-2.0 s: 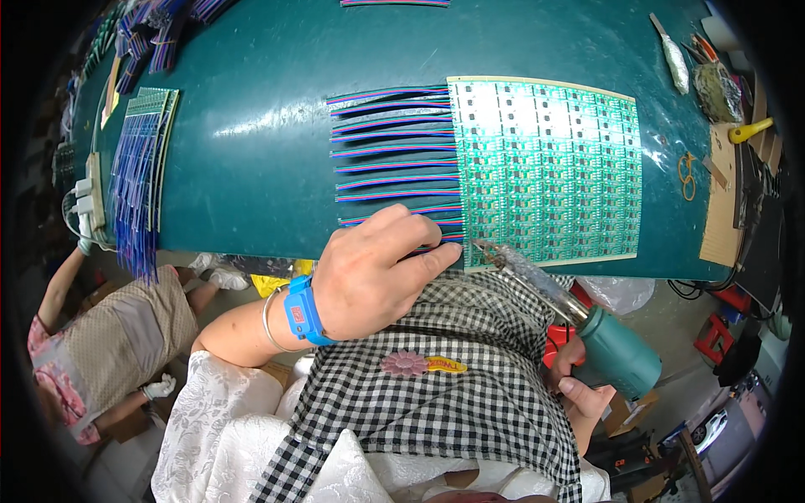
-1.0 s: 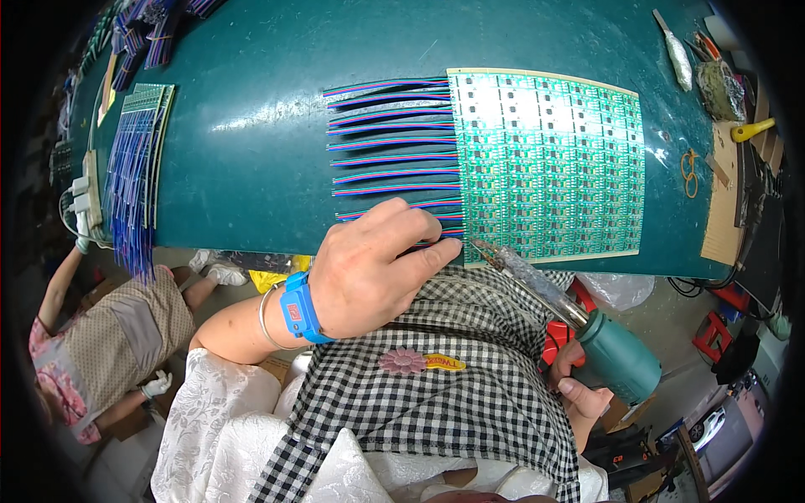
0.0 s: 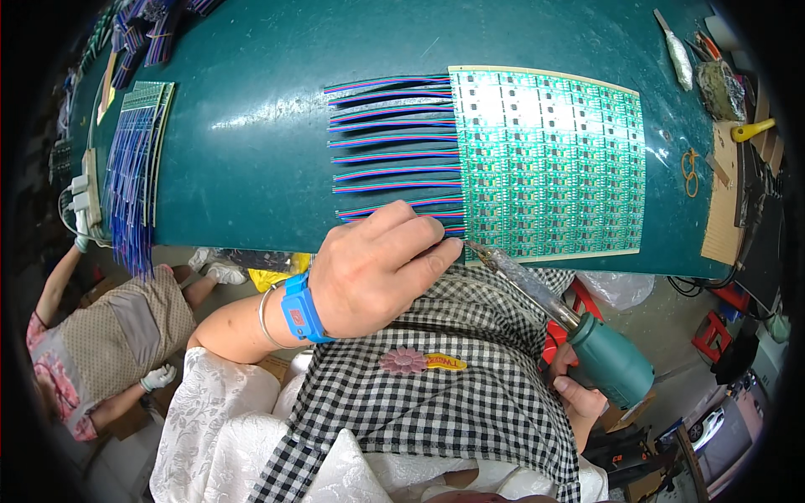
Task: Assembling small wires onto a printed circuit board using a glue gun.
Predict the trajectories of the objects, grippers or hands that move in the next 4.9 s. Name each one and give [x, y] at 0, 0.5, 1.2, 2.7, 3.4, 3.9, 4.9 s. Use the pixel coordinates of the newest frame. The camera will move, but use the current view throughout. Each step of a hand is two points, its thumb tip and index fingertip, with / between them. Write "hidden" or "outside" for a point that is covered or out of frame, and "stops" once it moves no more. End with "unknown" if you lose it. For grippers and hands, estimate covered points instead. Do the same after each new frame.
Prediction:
green soldering gun: [594, 334] [595, 334] [596, 337] [777, 233] [690, 304] [611, 342] [586, 337]
multicolored ribbon wire: [453, 234] [455, 233] [456, 235] [407, 245] stops
multicolored ribbon wire: hidden hidden hidden hidden [465, 35] [445, 250] [454, 248]
left hand: [421, 264]/[453, 244] [417, 272]/[456, 245] [415, 281]/[448, 245] [393, 43]/[394, 34] [434, 50]/[445, 32] [420, 272]/[450, 246] [422, 268]/[456, 254]
right hand: [550, 377]/[566, 349] [553, 383]/[570, 348] [550, 387]/[571, 348] [738, 245]/[751, 225] [623, 352]/[661, 297] [562, 401]/[583, 346] [542, 379]/[554, 358]

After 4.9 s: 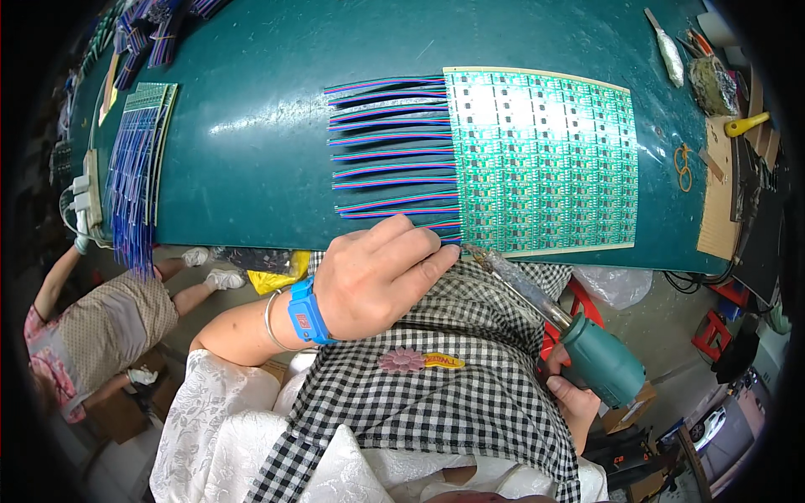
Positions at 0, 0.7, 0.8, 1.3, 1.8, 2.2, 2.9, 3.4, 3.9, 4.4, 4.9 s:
green soldering gun: [584, 334] [587, 337] [591, 337] [592, 337] [598, 344] [588, 340] [633, 320] [667, 290] [737, 271] [622, 262] [624, 252]
multicolored ribbon wire: [449, 241] [450, 242] [449, 242] [451, 241] [454, 240] [451, 243] [406, 265] stops
left hand: [419, 266]/[452, 251] [414, 274]/[452, 250] [412, 275]/[450, 251] [412, 273]/[453, 252] [414, 276]/[455, 254] [414, 281]/[452, 253] [389, 283]/[411, 259] [401, 7]/outside [430, 18]/[445, 3] [441, 130]/[475, 105] [436, 147]/[480, 112]
right hand: [540, 377]/[552, 357] [546, 383]/[559, 358] [548, 382]/[561, 354] [551, 390]/[561, 354] [555, 387]/[572, 354] [546, 385]/[569, 344] [584, 378]/[599, 322] [606, 355]/[630, 287] [667, 344]/[706, 275] [577, 341]/[595, 271] [577, 334]/[594, 264]

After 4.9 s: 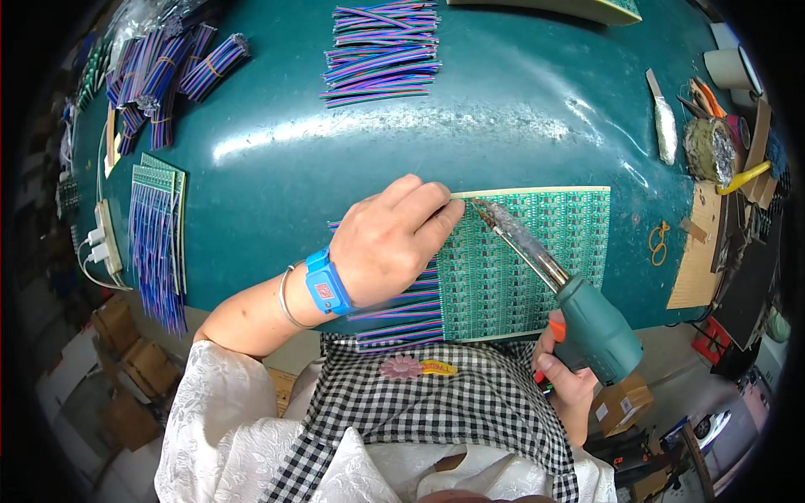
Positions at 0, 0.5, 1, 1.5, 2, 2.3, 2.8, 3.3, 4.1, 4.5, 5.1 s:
green soldering gun: [581, 299] [590, 300] [586, 305] [579, 306] [587, 312] [586, 311] [574, 315] [585, 313] [575, 316] [594, 316] [618, 308]
multicolored ribbon wire: [443, 205] [449, 206] [446, 208] [447, 211] [446, 214] [446, 214] [447, 215] [449, 214] [451, 215] [451, 216] [453, 224]
left hand: [422, 230]/[457, 204] [426, 234]/[456, 207] [423, 233]/[453, 209] [422, 236]/[453, 212] [424, 233]/[451, 216] [423, 234]/[452, 217] [422, 240]/[452, 219] [425, 237]/[452, 219] [427, 239]/[452, 220] [424, 240]/[452, 221] [374, 114]/[376, 97]
right hand: [535, 362]/[553, 309] [540, 358]/[560, 317] [534, 361]/[558, 322] [531, 360]/[553, 329] [536, 368]/[555, 321] [534, 364]/[555, 332] [526, 366]/[543, 335] [532, 365]/[552, 334] [525, 368]/[538, 340] [539, 373]/[558, 319] [562, 366]/[585, 309]

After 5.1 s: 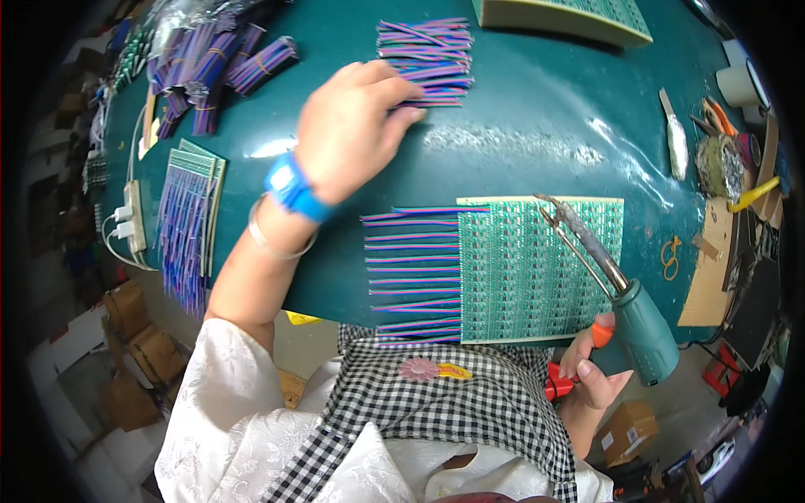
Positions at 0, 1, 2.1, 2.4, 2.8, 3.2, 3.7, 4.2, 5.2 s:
green soldering gun: [634, 304] [604, 332] [596, 323] [608, 321] [597, 324] [603, 320] [598, 321] [596, 319] [607, 319]
multicolored ribbon wire: [431, 103] [471, 214] [479, 213] stops
left hand: [412, 111]/[415, 96] [446, 234]/[479, 223] [449, 240]/[482, 221] stops
right hand: [580, 363]/[602, 308] [552, 383]/[576, 334] [544, 372]/[556, 353] [554, 374]/[574, 330] [546, 371]/[571, 333] [550, 370]/[573, 332] [548, 369]/[569, 336] [544, 367]/[568, 333] [557, 364]/[574, 338]

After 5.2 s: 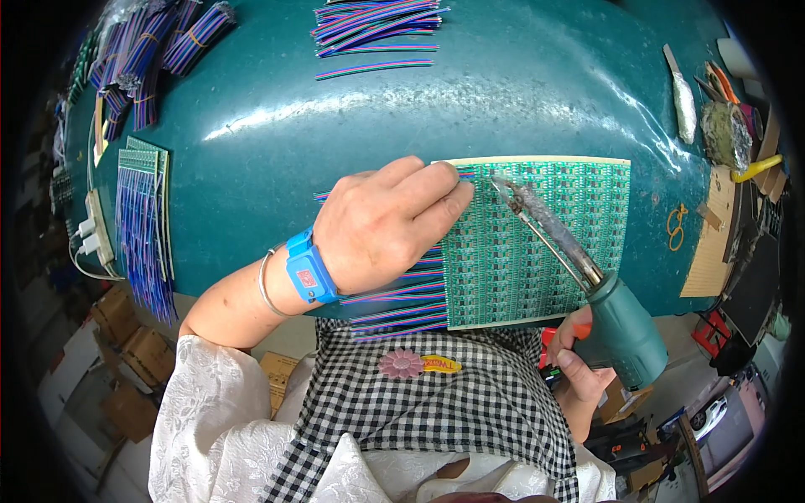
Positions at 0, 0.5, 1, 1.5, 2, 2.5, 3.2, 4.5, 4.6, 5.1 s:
green soldering gun: [613, 297] [591, 306] [600, 306] [613, 304] [748, 322] [771, 266] [684, 323] [583, 317] [584, 317] [597, 317]
multicolored ribbon wire: [374, 67] [374, 67] [374, 67] [374, 67] [374, 67] [374, 67] hidden [459, 193] stops
left hand: [430, 216]/[464, 189] [433, 223]/[465, 188] [431, 225]/[466, 188] [429, 227]/[464, 190] [439, 223]/[476, 198] [374, 125]/[373, 114] [433, 162]/[449, 138] [427, 228]/[467, 202] stops
right hand: [560, 349]/[576, 318] [537, 358]/[562, 323] [542, 361]/[564, 329] [556, 362]/[575, 320] [689, 353]/[718, 302] [725, 282]/[746, 257] [609, 371]/[653, 315] [530, 359]/[540, 352] [530, 357]/[539, 351] [542, 365]/[553, 353]

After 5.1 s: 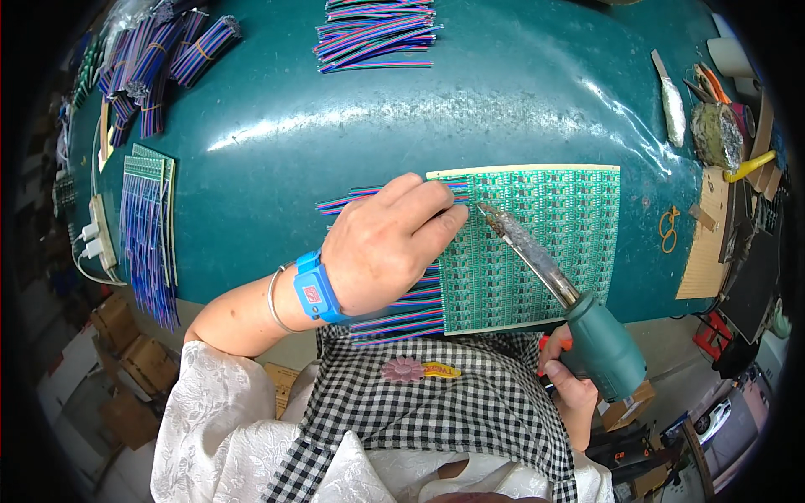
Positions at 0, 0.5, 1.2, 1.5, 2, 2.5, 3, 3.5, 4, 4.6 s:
green soldering gun: [590, 318] [593, 315] [583, 317] [593, 315] [595, 315] [582, 317] [590, 319] [595, 320] [609, 308] [597, 314]
right hand: [538, 367]/[548, 355] [538, 361]/[549, 352] [546, 356]/[555, 337] [542, 365]/[555, 339] [547, 363]/[557, 343] [534, 357]/[547, 340] [538, 361]/[550, 351] [544, 369]/[555, 354] [562, 365]/[575, 311] [550, 365]/[566, 314]

